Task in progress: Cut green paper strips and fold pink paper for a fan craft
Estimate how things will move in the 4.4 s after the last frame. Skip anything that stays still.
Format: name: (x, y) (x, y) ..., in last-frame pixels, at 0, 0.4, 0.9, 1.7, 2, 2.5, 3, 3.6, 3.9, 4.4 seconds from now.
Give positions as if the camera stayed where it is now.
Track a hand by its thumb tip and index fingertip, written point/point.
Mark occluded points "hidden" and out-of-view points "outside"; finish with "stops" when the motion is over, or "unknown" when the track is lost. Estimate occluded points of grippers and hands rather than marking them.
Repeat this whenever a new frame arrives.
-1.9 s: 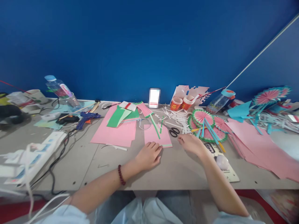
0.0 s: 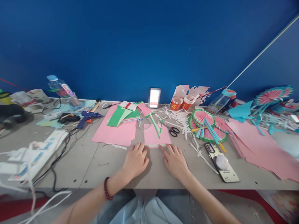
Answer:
left hand: (145, 156)/(148, 148) (150, 156)/(152, 147) (147, 157)/(151, 149) (147, 157)/(152, 149) (147, 157)/(151, 149) (146, 158)/(151, 150) (153, 158)/(153, 147) (152, 159)/(153, 147) stops

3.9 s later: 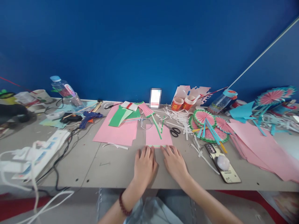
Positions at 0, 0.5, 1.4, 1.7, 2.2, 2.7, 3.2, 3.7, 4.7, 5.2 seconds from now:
thin roll of double-sided tape: (146, 124) (146, 124) (146, 124) (146, 124) (146, 124) (146, 124) (146, 124) (154, 133) (156, 138) (154, 137)
left hand: (152, 159)/(154, 147) (152, 159)/(155, 147) (150, 159)/(151, 147) (149, 160)/(151, 148) (150, 159)/(152, 148) (148, 159)/(150, 151) (140, 133)/(144, 128) (151, 134)/(151, 136) (158, 145)/(155, 149) (156, 142)/(157, 148)
right hand: (167, 156)/(161, 148) (167, 156)/(161, 146) (166, 156)/(160, 146) (166, 156)/(159, 146) (167, 156)/(159, 146) (167, 156)/(161, 146) (169, 147)/(165, 143) (160, 140)/(159, 130) (164, 142)/(161, 133) (163, 142)/(159, 134)

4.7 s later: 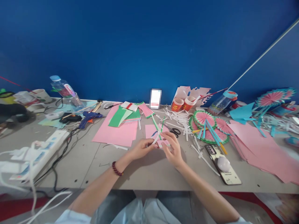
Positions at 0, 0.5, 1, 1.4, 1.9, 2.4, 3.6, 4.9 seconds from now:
thin roll of double-sided tape: (156, 138) (154, 137) (154, 137) (154, 142) (153, 142) (157, 140) (148, 138) (137, 129)
left hand: (158, 145)/(155, 150) (156, 143)/(157, 148) (154, 142)/(156, 148) (151, 140)/(153, 146) (152, 141)/(151, 137) (159, 149)/(159, 138) (148, 141)/(147, 145) (148, 141)/(150, 139)
right hand: (164, 142)/(161, 134) (163, 143)/(159, 135) (162, 144)/(159, 135) (161, 144)/(157, 140) (161, 141)/(162, 140) (165, 139)/(166, 137) (160, 143)/(159, 142) (160, 143)/(161, 137)

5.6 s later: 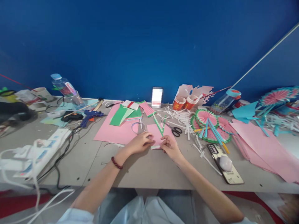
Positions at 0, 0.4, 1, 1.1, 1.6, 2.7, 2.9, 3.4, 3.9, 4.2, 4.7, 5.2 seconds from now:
left hand: (154, 144)/(156, 144) (153, 145)/(156, 143) (154, 148)/(156, 143) (154, 148)/(156, 143) (154, 148)/(156, 143) (153, 151)/(156, 151) (152, 153)/(155, 152) (155, 161)/(157, 149) (156, 161)/(158, 149) (156, 161)/(159, 150) (158, 161)/(160, 148) (164, 162)/(162, 148)

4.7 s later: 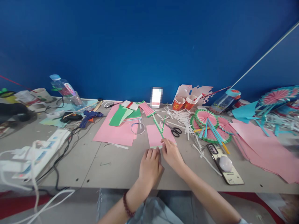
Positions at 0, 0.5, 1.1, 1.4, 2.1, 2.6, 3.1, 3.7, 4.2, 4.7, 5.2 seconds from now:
thin roll of double-sided tape: (138, 128) (138, 128) (138, 128) (138, 128) (157, 139) (159, 138) (155, 137) (149, 134) (151, 135) (150, 134) (142, 129)
left hand: (157, 161)/(159, 149) (163, 162)/(162, 148) (136, 136)/(143, 131) (134, 132)/(136, 133) (152, 142)/(153, 144) (153, 144)/(156, 148) (153, 143)/(155, 148) (151, 140)/(151, 145) (150, 141)/(151, 145) (151, 141)/(153, 144) (140, 131)/(142, 136)
right hand: (165, 146)/(160, 144) (167, 145)/(162, 144) (166, 144)/(161, 143) (163, 145)/(159, 143) (165, 143)/(165, 132) (163, 143)/(164, 132) (161, 145)/(161, 133) (161, 146)/(160, 142) (163, 144)/(163, 145) (163, 144)/(165, 138) (160, 160)/(155, 160)

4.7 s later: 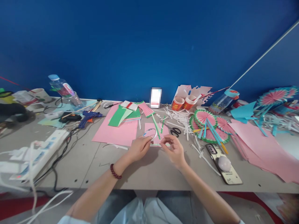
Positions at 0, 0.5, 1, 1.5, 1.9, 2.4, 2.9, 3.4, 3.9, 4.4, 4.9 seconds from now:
thin roll of double-sided tape: (149, 134) (141, 129) (128, 128) stops
white tape strip: (156, 144) (155, 149) (168, 127) (167, 127) (167, 127) (169, 134) (164, 147) stops
left hand: (150, 141)/(152, 145) (139, 131)/(141, 136) (132, 132)/(133, 133) (153, 146)/(157, 143) (132, 131)/(134, 133) (152, 147)/(155, 146) (156, 151)/(160, 149) (157, 152)/(160, 151) stops
right hand: (162, 144)/(164, 138) (160, 160)/(154, 160) (171, 140)/(171, 126) (170, 144)/(167, 127) (169, 142)/(167, 128) (170, 137)/(171, 133) (170, 145)/(172, 141) stops

